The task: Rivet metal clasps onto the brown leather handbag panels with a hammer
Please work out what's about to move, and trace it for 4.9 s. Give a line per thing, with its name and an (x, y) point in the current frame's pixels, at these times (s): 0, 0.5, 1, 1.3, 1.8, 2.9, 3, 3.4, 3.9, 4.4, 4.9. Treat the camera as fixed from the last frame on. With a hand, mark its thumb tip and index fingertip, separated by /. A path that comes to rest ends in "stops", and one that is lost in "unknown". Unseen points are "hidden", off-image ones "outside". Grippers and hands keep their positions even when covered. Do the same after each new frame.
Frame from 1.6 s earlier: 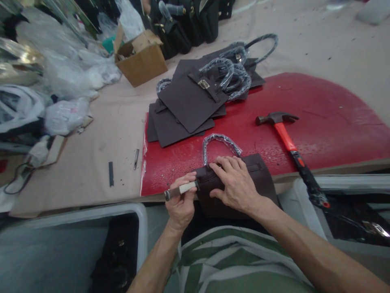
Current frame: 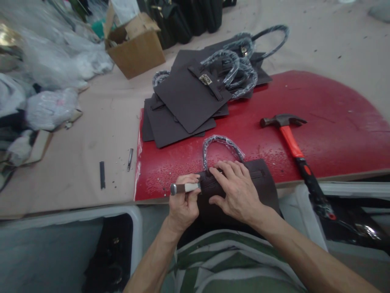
brown leather handbag panel with wrapped handle: (238, 194) (249, 214) (247, 233) (245, 230) (243, 233) (247, 213) (249, 213) (250, 215) (232, 212) (227, 204) (227, 202)
claw hammer with orange and black handle: (297, 155) (297, 155) (325, 165) hidden hidden (308, 154) stops
two-pronged steel punch: (185, 188) (194, 185) (200, 179) (201, 177) (202, 182) (183, 178) (177, 173) (208, 168) (192, 175) (190, 177) (190, 179)
left hand: (195, 187)/(199, 184) (199, 188)/(204, 186) (201, 188)/(207, 184) (202, 188)/(207, 185) (202, 188)/(207, 184) (194, 182)/(196, 177) (190, 179)/(192, 174) (220, 174)/(220, 169) (205, 179)/(208, 175) (204, 181)/(206, 179) (205, 182)/(206, 179)
right hand: (211, 196)/(210, 169) (259, 166)/(258, 153) (295, 155)/(303, 158) (357, 200)/(344, 206) unknown

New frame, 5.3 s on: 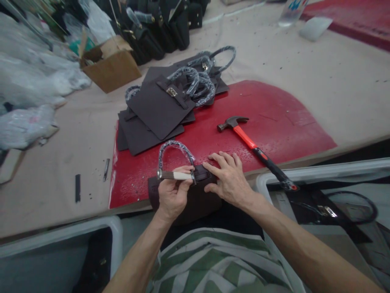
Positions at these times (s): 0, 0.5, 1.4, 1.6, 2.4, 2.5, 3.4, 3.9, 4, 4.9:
brown leather handbag panel with wrapped handle: (189, 197) (192, 195) (193, 194) (195, 192) (193, 191) (193, 192) (193, 209) (193, 209) (193, 209) (193, 193)
two-pronged steel punch: (177, 175) (184, 184) (187, 184) (187, 190) (189, 182) (191, 178) (193, 176) (194, 180) (194, 184) (193, 198)
left hand: (189, 178)/(190, 175) (196, 182)/(196, 179) (197, 181)/(199, 178) (197, 183)/(198, 181) (199, 179)/(202, 176) (200, 178)/(203, 174) (201, 178)/(204, 175) (202, 180)/(204, 177) (201, 181)/(204, 178) (202, 184)/(202, 179)
right hand: (205, 186)/(203, 164) (204, 186)/(203, 164) (205, 186)/(203, 165) (205, 186)/(204, 164) (205, 187)/(204, 163) (205, 187)/(204, 163) (219, 179)/(216, 158) (240, 162)/(242, 146) (231, 169)/(230, 153) (207, 182)/(203, 166)

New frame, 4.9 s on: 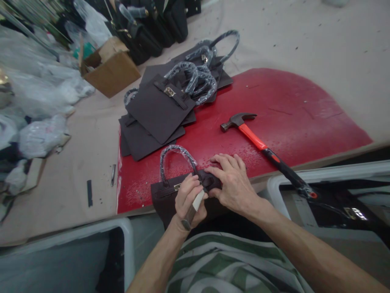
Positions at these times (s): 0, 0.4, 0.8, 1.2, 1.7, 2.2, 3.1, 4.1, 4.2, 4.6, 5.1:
brown leather handbag panel with wrapped handle: (195, 200) (195, 199) (195, 211) (195, 215) (195, 215) (195, 215) (195, 212) (190, 210) stops
claw hammer with orange and black handle: (264, 149) (264, 149) (264, 149) (262, 151) (289, 153) hidden (252, 149) stops
two-pronged steel punch: (194, 208) (191, 194) (197, 185) (200, 180) (201, 179) (203, 176) (186, 176) (97, 189) stops
left hand: (204, 193)/(204, 188) (200, 187)/(204, 183) (203, 184)/(206, 182) (204, 184)/(208, 179) (204, 184)/(208, 182) (205, 183)/(209, 183) (193, 179)/(198, 175) (152, 188)/(152, 187) (161, 190)/(160, 190) (158, 184)/(157, 193) (160, 185)/(163, 184)
right hand: (211, 187)/(205, 171) (210, 189)/(205, 171) (212, 187)/(206, 170) (265, 159)/(263, 153) (273, 157)/(276, 171) unknown

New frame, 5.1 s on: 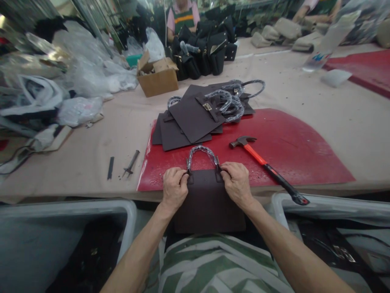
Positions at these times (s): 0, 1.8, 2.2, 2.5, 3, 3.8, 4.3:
brown leather handbag panel with wrapped handle: (208, 201) (206, 200) (204, 201) (204, 199) (201, 194) stops
flat dark steel chisel: (110, 168) hidden (146, 162) (175, 170) (186, 178) (189, 180) (193, 178)
right hand: (223, 171)/(219, 170) (207, 189)/(210, 169) (207, 192)/(210, 170) (208, 192)/(209, 171) (207, 190)/(204, 172) stops

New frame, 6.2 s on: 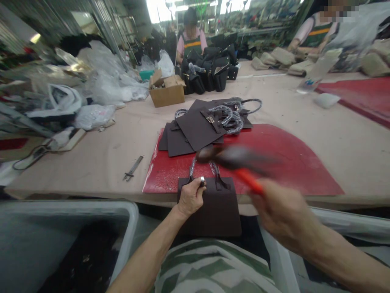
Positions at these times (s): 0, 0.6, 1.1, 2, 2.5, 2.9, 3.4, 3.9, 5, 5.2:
brown leather handbag panel with wrapped handle: (211, 208) (211, 208) (206, 200) (206, 199) (207, 200) (207, 200) (207, 200) (212, 205) (211, 208) (211, 208)
claw hammer with orange and black handle: hidden (254, 173) (255, 178) (255, 178) (255, 178) (255, 178) (255, 178) (255, 178) (256, 187) (255, 183)

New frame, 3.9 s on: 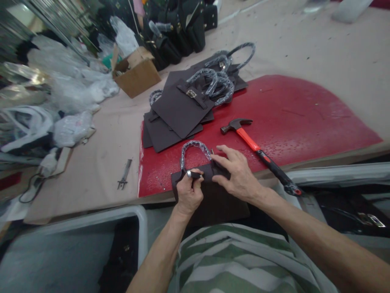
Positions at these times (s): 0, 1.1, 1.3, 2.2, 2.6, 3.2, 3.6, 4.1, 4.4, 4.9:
brown leather handbag panel with wrapped handle: (210, 196) (209, 201) (209, 201) (209, 199) (207, 194) (204, 195) (200, 193) (202, 196) (203, 195) (208, 196)
claw hammer with orange and black handle: (257, 151) (253, 175) (253, 166) (253, 145) stops
flat dark steel chisel: (194, 175) (194, 179) (193, 176) (189, 173) (128, 166) (122, 166) (117, 166) (125, 180) stops
left hand: (199, 176)/(201, 173) (200, 176)/(203, 173) (200, 176)/(203, 173) (197, 174)/(199, 172) (139, 167)/(138, 166) (126, 170)/(128, 170) (126, 165)/(128, 164) (139, 164)/(139, 168) (136, 164)/(135, 167) (193, 168)/(191, 166)
right hand: (218, 171)/(214, 155) (247, 179)/(265, 189) unknown

